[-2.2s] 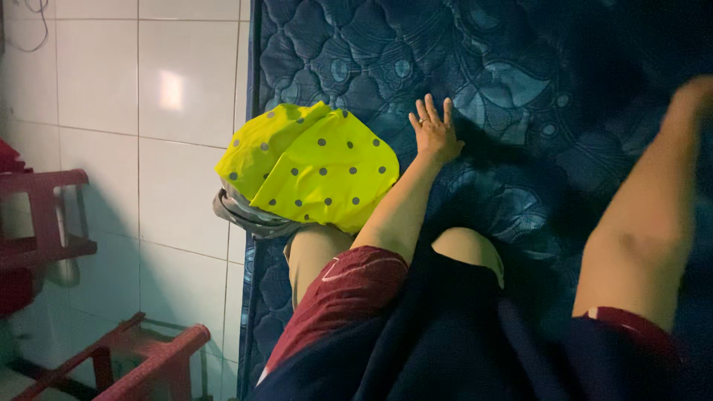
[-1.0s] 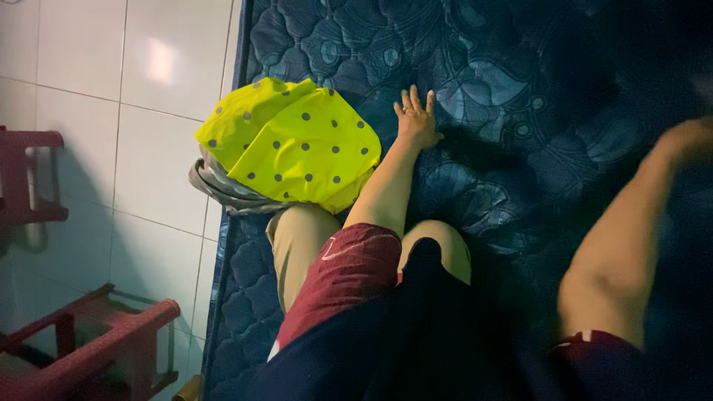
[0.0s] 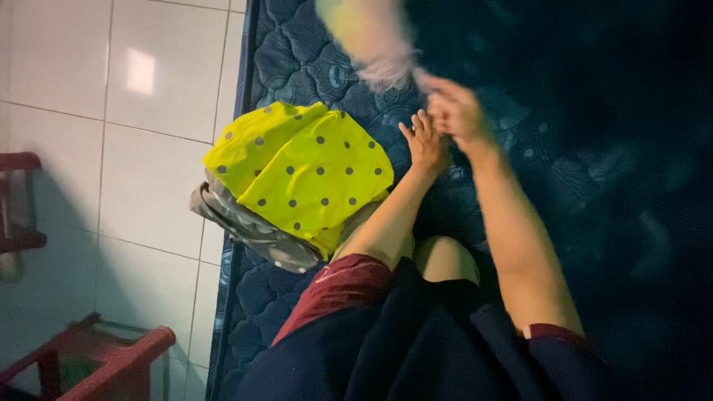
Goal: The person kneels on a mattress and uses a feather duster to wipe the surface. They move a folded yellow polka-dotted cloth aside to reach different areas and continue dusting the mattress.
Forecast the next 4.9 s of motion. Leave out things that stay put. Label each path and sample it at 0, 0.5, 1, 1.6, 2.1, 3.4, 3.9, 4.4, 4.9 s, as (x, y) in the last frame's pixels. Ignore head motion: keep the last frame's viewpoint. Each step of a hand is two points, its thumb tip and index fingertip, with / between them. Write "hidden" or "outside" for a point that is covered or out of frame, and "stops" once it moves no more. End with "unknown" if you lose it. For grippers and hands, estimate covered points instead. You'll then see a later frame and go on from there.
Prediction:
pastel feather duster: (371, 39) (488, 18) outside outside outside outside outside (484, 20) outside
left hand: (446, 142)/(437, 118) (490, 91)/(479, 27) (479, 142)/(467, 64) (477, 145)/(464, 74) (475, 128)/(456, 59) (477, 128)/(459, 55) (450, 113)/(444, 58) (480, 148)/(491, 107) (478, 161)/(486, 112)
right hand: (433, 95)/(422, 79) (712, 104)/outside (552, 28)/(560, 11) (506, 7)/outside outside outside (640, 61)/(659, 42) (506, 103)/(494, 96) outside

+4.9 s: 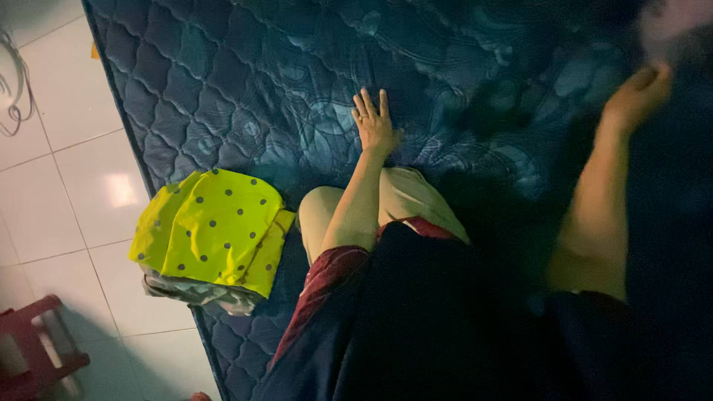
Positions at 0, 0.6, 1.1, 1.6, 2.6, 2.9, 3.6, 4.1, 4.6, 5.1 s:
pastel feather duster: (680, 26) (533, 14) (460, 10) (657, 5) outside (678, 75) (344, 48) outside (509, 8) (305, 65)
right hand: (650, 59)/(650, 53) (505, 57)/(506, 42) (506, 36)/(502, 35) (664, 10)/outside (512, 41)/(513, 26) (675, 83)/(683, 76) (387, 104)/(382, 91) (531, 32)/(534, 11) (480, 74)/(488, 57) (370, 82)/(363, 73)

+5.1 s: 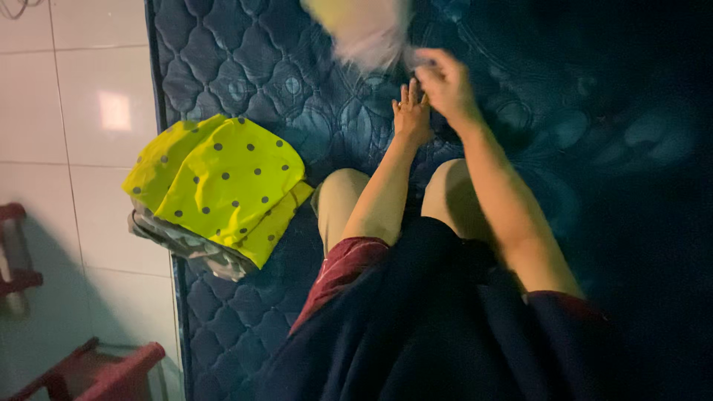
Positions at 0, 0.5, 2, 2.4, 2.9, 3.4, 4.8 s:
pastel feather duster: (362, 27) hidden hidden outside outside hidden hidden
left hand: (428, 133)/(428, 88) (441, 100)/(433, 67) outside (474, 12)/outside (483, 58)/outside (482, 58)/outside (486, 64)/outside
right hand: (423, 67)/(418, 55) (711, 78)/outside outside outside outside unknown

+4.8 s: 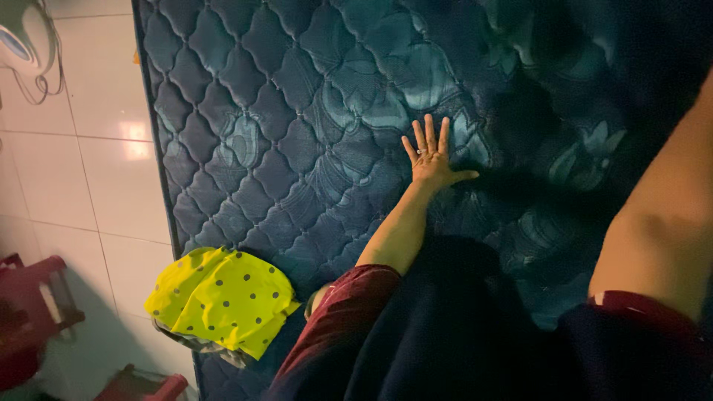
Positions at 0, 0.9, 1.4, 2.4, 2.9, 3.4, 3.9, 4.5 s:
pastel feather duster: hidden hidden hidden outside (668, 71) (366, 66) (488, 42) (599, 38)
left hand: (476, 179)/(443, 117) (474, 167)/(438, 107) (478, 157)/(441, 98) (438, 146)/(432, 119) (414, 138)/(415, 132) (368, 155)/(349, 140) (374, 176)/(341, 137) (377, 183)/(343, 137)
right hand: outside (589, 25)/(588, 12) unknown

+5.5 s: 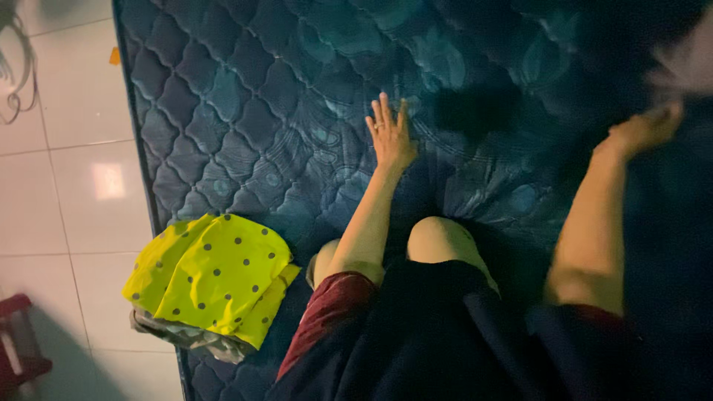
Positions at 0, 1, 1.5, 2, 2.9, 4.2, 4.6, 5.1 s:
pastel feather duster: (686, 65) (488, 19) (679, 6) (460, 9) (621, 12) (583, 12) (516, 9) (320, 97)
left hand: (409, 139)/(401, 96) (436, 160)/(416, 103) (431, 159)/(413, 104) (435, 159)/(416, 104) (433, 147)/(415, 96) (392, 149)/(368, 113) (392, 165)/(359, 124) (392, 162)/(358, 122)
right hand: (664, 99)/(675, 83) (530, 49)/(523, 36) (673, 9)/outside (474, 26)/(470, 14) (618, 30)/(621, 17) (579, 59)/(587, 43) (502, 67)/(503, 56) (367, 115)/(358, 107)

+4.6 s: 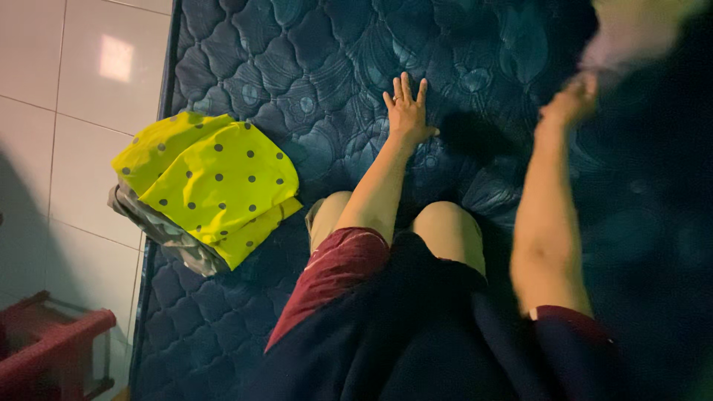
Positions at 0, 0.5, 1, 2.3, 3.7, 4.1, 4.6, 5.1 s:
pastel feather duster: (633, 30) (406, 27) (629, 73) (515, 74) (400, 73) (566, 111) (392, 78) (402, 76)
left hand: (435, 134)/(424, 78) (436, 131)/(424, 75) (425, 130)/(421, 83) (395, 152)/(378, 91) (369, 136)/(358, 109) (376, 149)/(366, 110) (368, 145)/(347, 110) (372, 145)/(355, 107)
right hand: (586, 84)/(591, 74) (445, 69)/(438, 56) (605, 118)/(624, 100) (483, 138)/(499, 123) (417, 108)/(417, 97) (538, 149)/(547, 134) (392, 114)/(391, 99) (424, 101)/(422, 89)

